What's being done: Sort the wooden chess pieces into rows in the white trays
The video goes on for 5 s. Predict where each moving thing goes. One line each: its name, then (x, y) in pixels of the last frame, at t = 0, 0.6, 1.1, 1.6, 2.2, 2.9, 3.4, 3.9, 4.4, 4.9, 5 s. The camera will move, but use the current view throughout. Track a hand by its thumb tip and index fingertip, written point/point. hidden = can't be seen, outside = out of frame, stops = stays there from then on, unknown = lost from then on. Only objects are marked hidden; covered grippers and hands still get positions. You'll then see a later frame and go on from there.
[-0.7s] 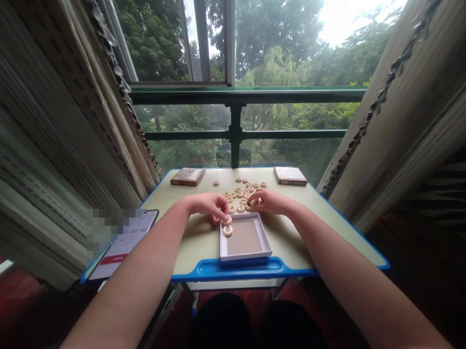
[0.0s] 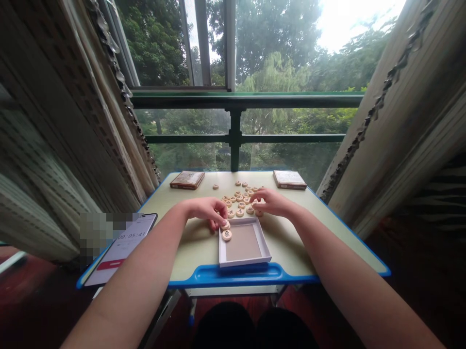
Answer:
left hand: (228, 226)/(226, 221) (230, 215)/(227, 214) (222, 200)/(221, 198) (221, 199)/(225, 196) (225, 200)/(228, 201) (228, 201)/(230, 201) (226, 197)/(228, 191) (219, 195)/(215, 199) (223, 195)/(220, 198) (226, 192)/(226, 196) (226, 193)/(226, 196)
right hand: (254, 206)/(250, 204) (275, 197)/(271, 193) (265, 204)/(259, 199) (255, 201)/(249, 199) (245, 207)/(241, 205) (255, 200)/(248, 198) (251, 203)/(246, 203) (246, 207)/(246, 206) (244, 207)/(245, 206) (247, 204)/(246, 206) (247, 203)/(247, 205)

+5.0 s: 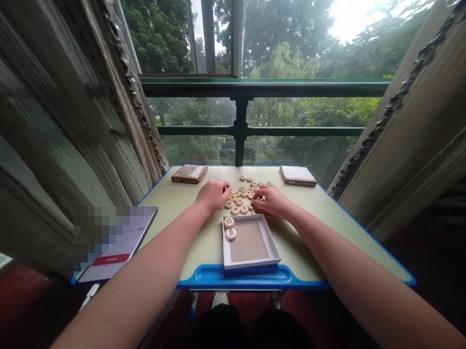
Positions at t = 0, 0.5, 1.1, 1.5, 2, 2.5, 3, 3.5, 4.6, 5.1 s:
round wooden chess piece: hidden hidden hidden hidden hidden hidden hidden (252, 211) (240, 193) (245, 191)
left hand: (230, 188)/(230, 192) (230, 188)/(230, 192) (229, 188)/(229, 192) (229, 188)/(229, 192) (228, 189)/(228, 193) (233, 197)/(230, 196) (228, 198)/(234, 193) (233, 208)/(233, 203) (241, 201)/(242, 190) (243, 197)/(244, 186)
right hand: (252, 200)/(252, 202) (254, 202)/(251, 203) (257, 210)/(258, 211) (262, 200)/(260, 201) (261, 206)/(261, 206) (248, 207)/(246, 207) (255, 217)/(253, 218) (254, 216)/(251, 217) (246, 203)/(244, 197) (246, 197)/(245, 189)

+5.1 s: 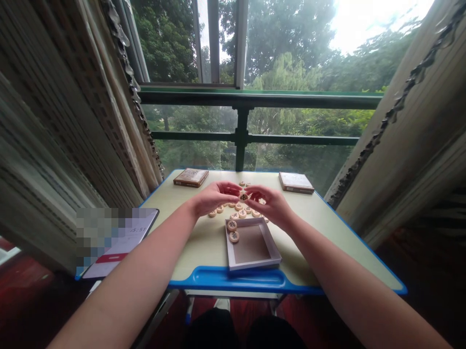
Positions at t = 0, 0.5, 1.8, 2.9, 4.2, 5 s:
round wooden chess piece: (243, 196) (239, 229) (233, 231) stops
round wooden chess piece: hidden hidden hidden hidden (244, 204) (239, 240)
left hand: (241, 201)/(243, 191) (236, 208)/(232, 209) (232, 205)/(234, 201) (232, 203)/(233, 199) (241, 207)/(245, 196) (235, 202)/(235, 202)
right hand: (244, 201)/(243, 194) (243, 232)/(238, 225) (242, 218)/(242, 219) (247, 218)/(247, 218) (250, 213)/(247, 209) (247, 244)/(245, 241)

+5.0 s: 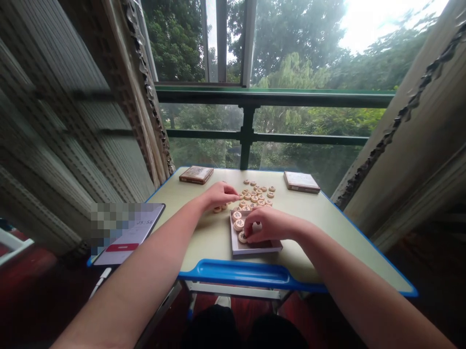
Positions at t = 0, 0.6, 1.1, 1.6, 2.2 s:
left hand: (240, 199)/(239, 199) (239, 199)/(238, 200) (239, 199)/(238, 199) (232, 197)/(234, 197) (230, 195)/(233, 194)
right hand: (250, 240)/(248, 238) (244, 238)/(242, 237) (242, 227)/(243, 225) (252, 206)/(248, 205) (266, 195)/(263, 194)

